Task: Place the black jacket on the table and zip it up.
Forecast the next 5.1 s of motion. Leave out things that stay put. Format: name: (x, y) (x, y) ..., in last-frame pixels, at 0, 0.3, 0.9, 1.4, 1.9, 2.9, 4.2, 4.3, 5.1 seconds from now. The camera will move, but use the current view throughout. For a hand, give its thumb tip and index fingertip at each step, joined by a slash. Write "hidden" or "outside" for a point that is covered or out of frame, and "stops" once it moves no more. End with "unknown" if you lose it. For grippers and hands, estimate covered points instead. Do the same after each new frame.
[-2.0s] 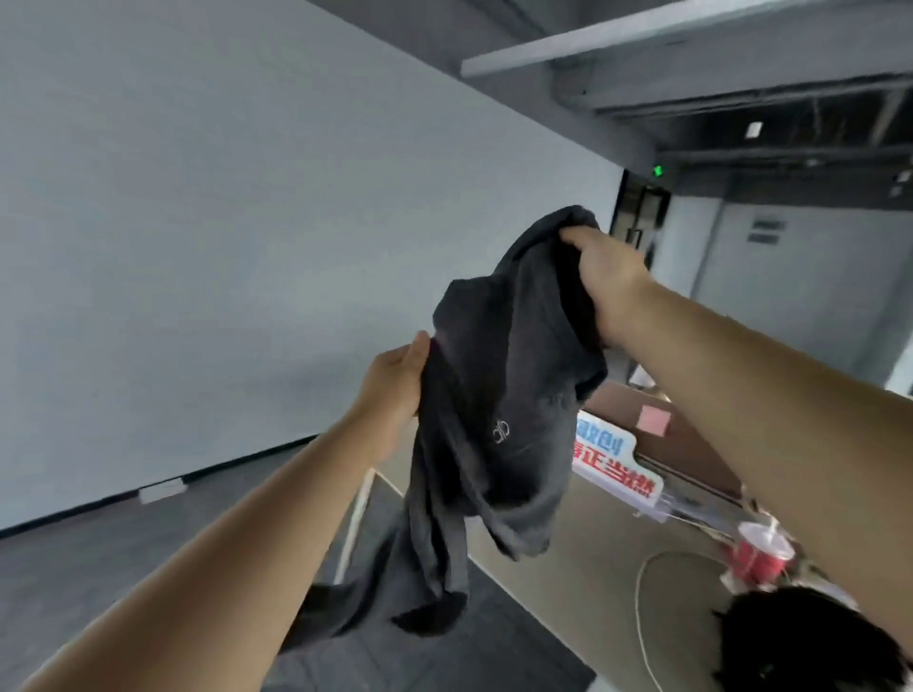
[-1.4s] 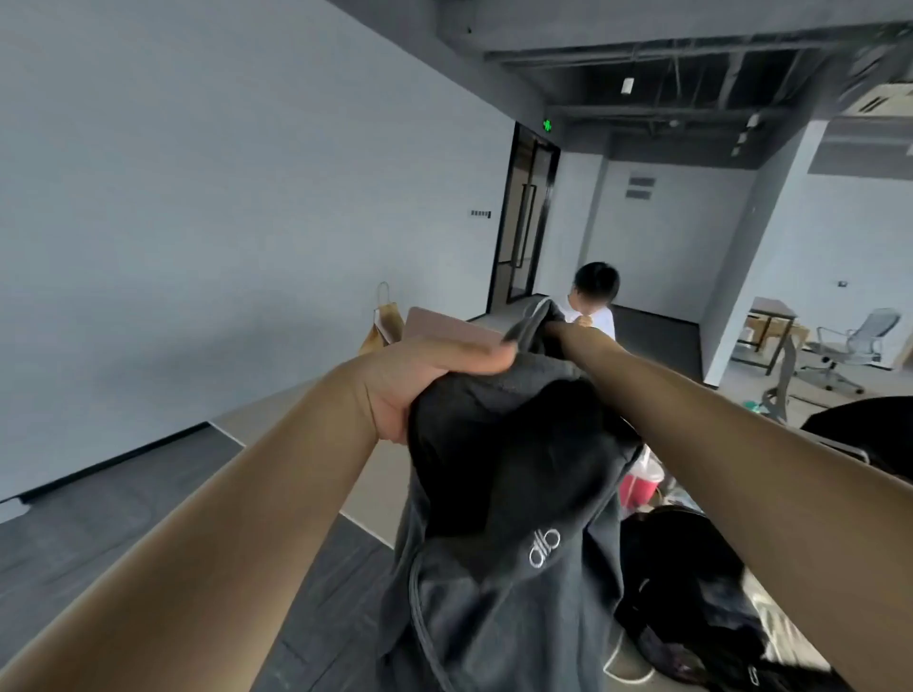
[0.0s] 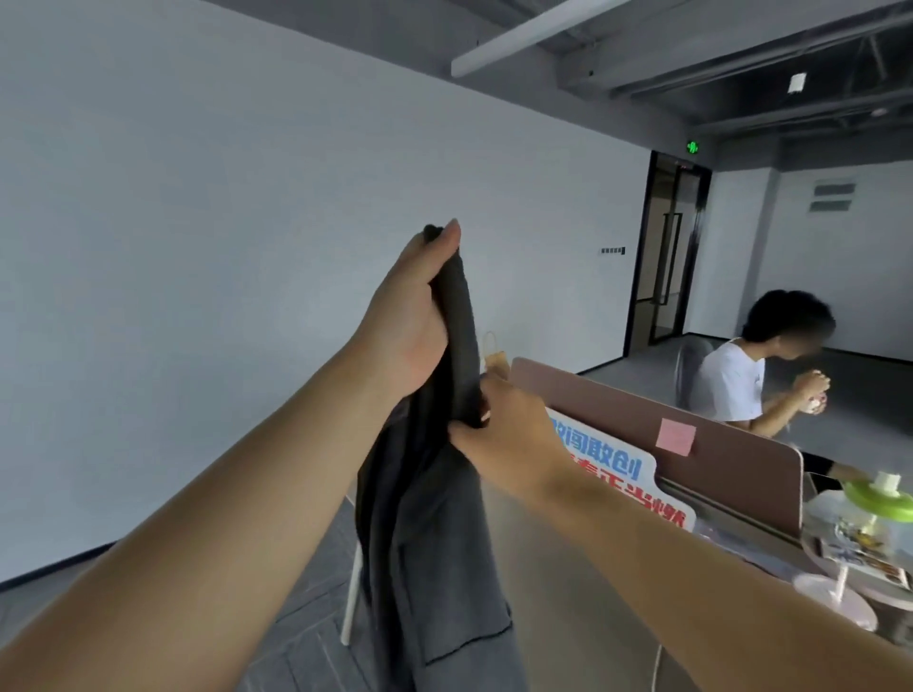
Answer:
black zip jacket: (428, 499) (458, 472) (513, 468) (519, 474) (521, 472) (513, 482) (476, 511) (475, 505) (471, 490)
left hand: (468, 229)/(456, 260) (449, 273)/(429, 320) (406, 355)/(416, 312) (448, 350)/(445, 325) (512, 403)/(512, 392) (481, 437)/(480, 446) (418, 517)/(407, 527) (426, 511)/(411, 523) (445, 487)/(447, 471)
right hand: (449, 420)/(467, 419) (627, 350)/(629, 332) (654, 377)/(640, 376) (611, 403)/(641, 413) (614, 441)/(618, 440) (571, 397)/(570, 411) (498, 564)/(503, 554) (478, 550)/(487, 534) (479, 512)/(476, 508)

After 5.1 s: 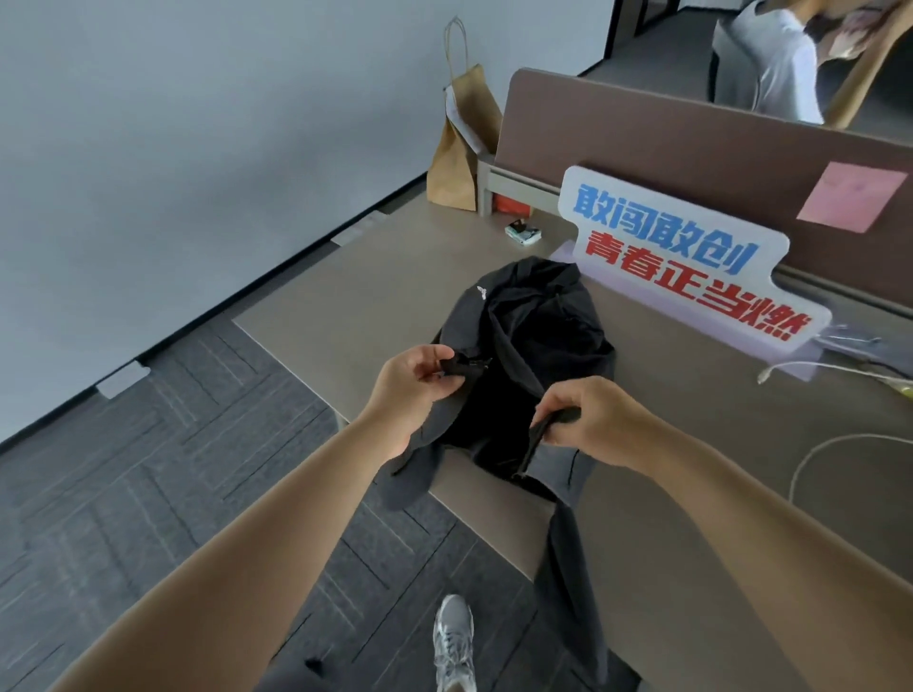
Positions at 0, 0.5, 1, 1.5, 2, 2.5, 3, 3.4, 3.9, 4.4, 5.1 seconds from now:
black zip jacket: (514, 392) (466, 348) (475, 353) (503, 344) (512, 355) (521, 352) (512, 373) (519, 367) (513, 368) (514, 359) (512, 348)
left hand: (456, 385)/(455, 359) (422, 315)/(441, 314) (434, 332)/(444, 315) (437, 374)/(438, 354) (445, 381)/(444, 366) (472, 377)/(474, 358) (485, 420)/(481, 408) (491, 403)/(484, 387) (475, 401)/(477, 383) (485, 392)/(491, 379) (502, 389)/(511, 396)
right hand: (538, 436)/(536, 434) (488, 319)/(489, 323) (495, 322)/(483, 328) (473, 356)/(470, 371) (484, 379)/(465, 377) (516, 377)/(502, 377) (526, 392)/(524, 402) (514, 404)/(508, 412) (524, 379)/(508, 393) (531, 406)/(509, 380) (508, 392)/(500, 380)

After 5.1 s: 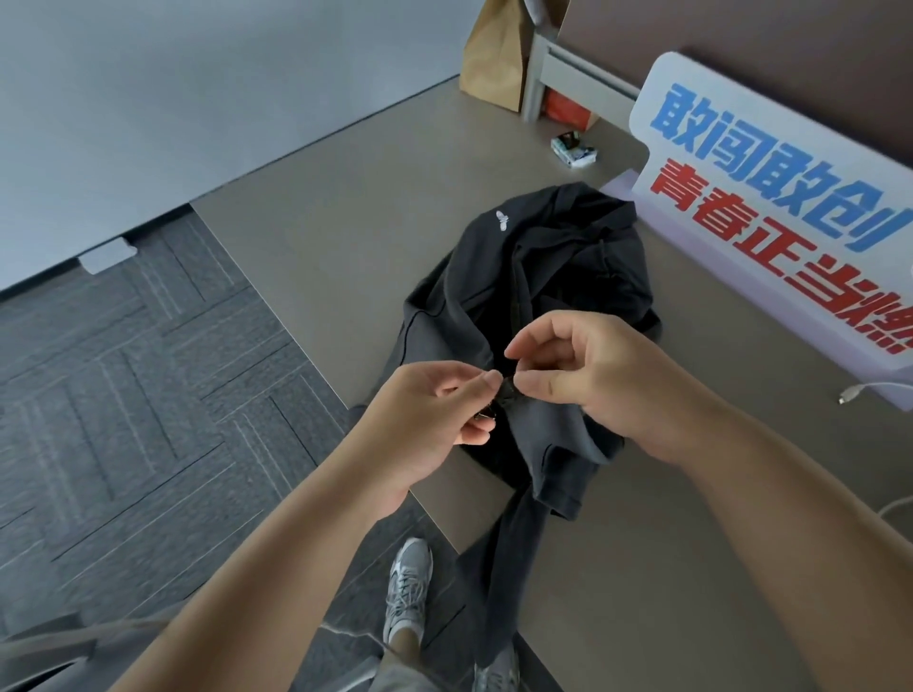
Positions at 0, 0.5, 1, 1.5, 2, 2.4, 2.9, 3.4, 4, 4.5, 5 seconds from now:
black zip jacket: (528, 307) (532, 306) (522, 306) (497, 316) (506, 310) (513, 300) (510, 291) (506, 295) (512, 288) (493, 282) (484, 292)
left hand: (500, 367)/(512, 380) (476, 365)/(480, 333) (475, 375)/(469, 335) (493, 384)/(485, 354) (502, 399)/(501, 375) (514, 399)/(514, 372) (500, 408)/(500, 377) (499, 390)/(500, 372) (477, 356)/(503, 352) (476, 384)/(490, 364) (483, 400)/(489, 376)
right hand: (508, 374)/(500, 354) (514, 340)/(510, 360) (499, 363)/(503, 361) (511, 383)/(503, 397) (514, 391)/(497, 406) (524, 378)/(515, 411) (507, 389)/(504, 422) (493, 373)/(492, 383) (549, 332)/(508, 351) (487, 471)/(496, 420) (460, 439)/(486, 436)

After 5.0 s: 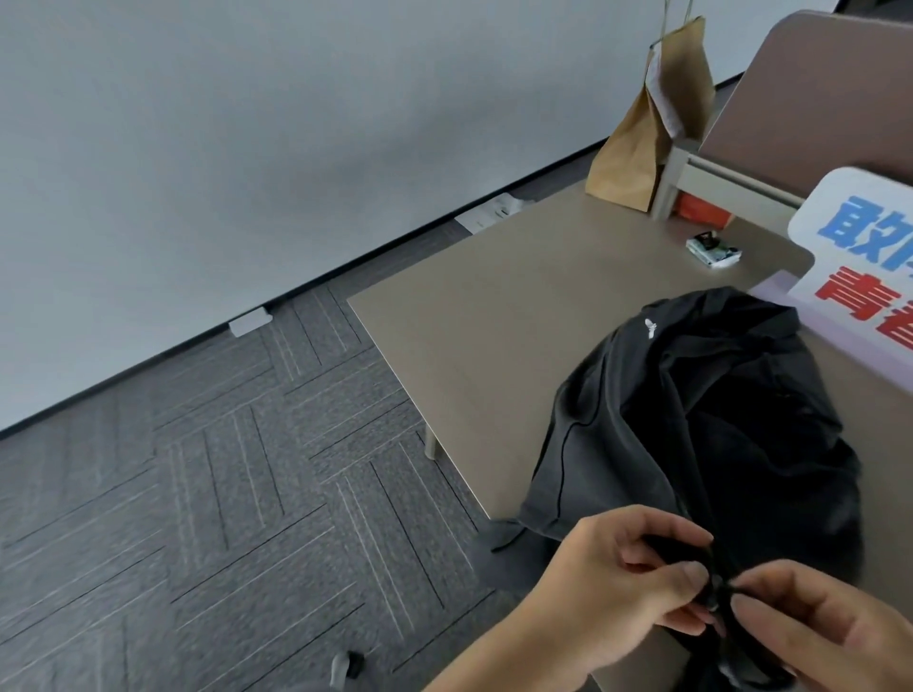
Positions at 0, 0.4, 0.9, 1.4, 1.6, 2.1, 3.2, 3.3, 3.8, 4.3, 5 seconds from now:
black zip jacket: (699, 449) (697, 441) (699, 446) (693, 451) (695, 451) (698, 450) (705, 447) (706, 447) (708, 446) (716, 459) (718, 477)
left hand: (698, 570)/(713, 549) (713, 571)/(719, 546) (700, 600)/(713, 532) (703, 553)/(714, 595) (704, 554)/(715, 597) (709, 558)/(720, 608) (718, 550)/(729, 591) (720, 549)/(734, 593) (722, 547)/(740, 601) (718, 555)/(737, 602) (718, 613)/(732, 558)
right hand: (718, 648)/(710, 620) (788, 683)/(716, 604) (752, 663)/(726, 606) (729, 637)/(710, 597) (712, 636)/(713, 608) (766, 657)/(710, 591) (779, 643)/(718, 576) (774, 643)/(716, 576) (778, 658)/(724, 597) (802, 652)/(724, 596) (752, 600)/(758, 604)

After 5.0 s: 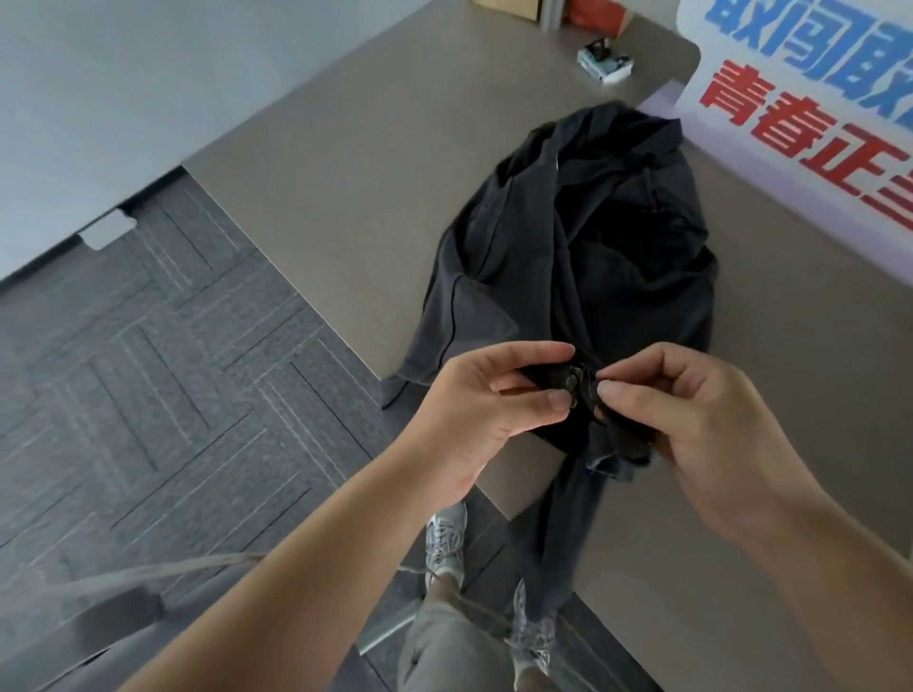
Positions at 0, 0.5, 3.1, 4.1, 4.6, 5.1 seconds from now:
black zip jacket: (571, 278) (573, 283) outside hidden hidden hidden
left hand: (566, 406)/(578, 353) (535, 347)/(535, 365) outside unknown
right hand: (594, 387)/(595, 387) (601, 300)/(602, 314) unknown

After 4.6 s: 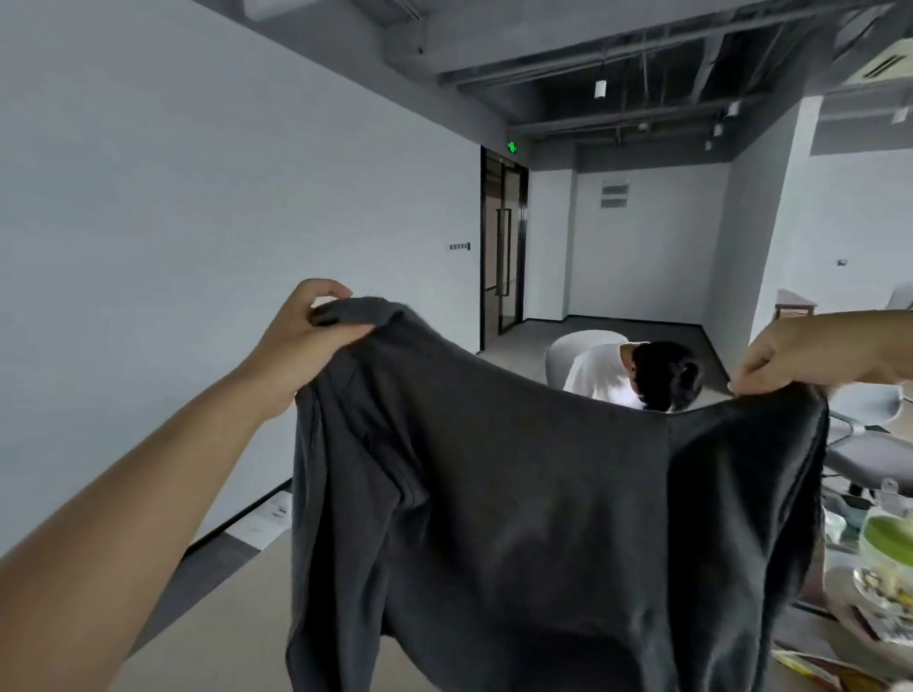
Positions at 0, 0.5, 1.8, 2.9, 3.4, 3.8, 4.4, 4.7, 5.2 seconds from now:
black zip jacket: (549, 528) (533, 504) (594, 502) (628, 490) (598, 559) (577, 605) outside outside outside
left hand: (366, 312)/(365, 297) (333, 286)/(352, 307) (490, 349)/(506, 346) (360, 372)/(376, 365) unknown
right hand: (733, 396)/(757, 414) (729, 308)/(729, 299) (545, 253)/(544, 258) (882, 238)/(890, 240) unknown

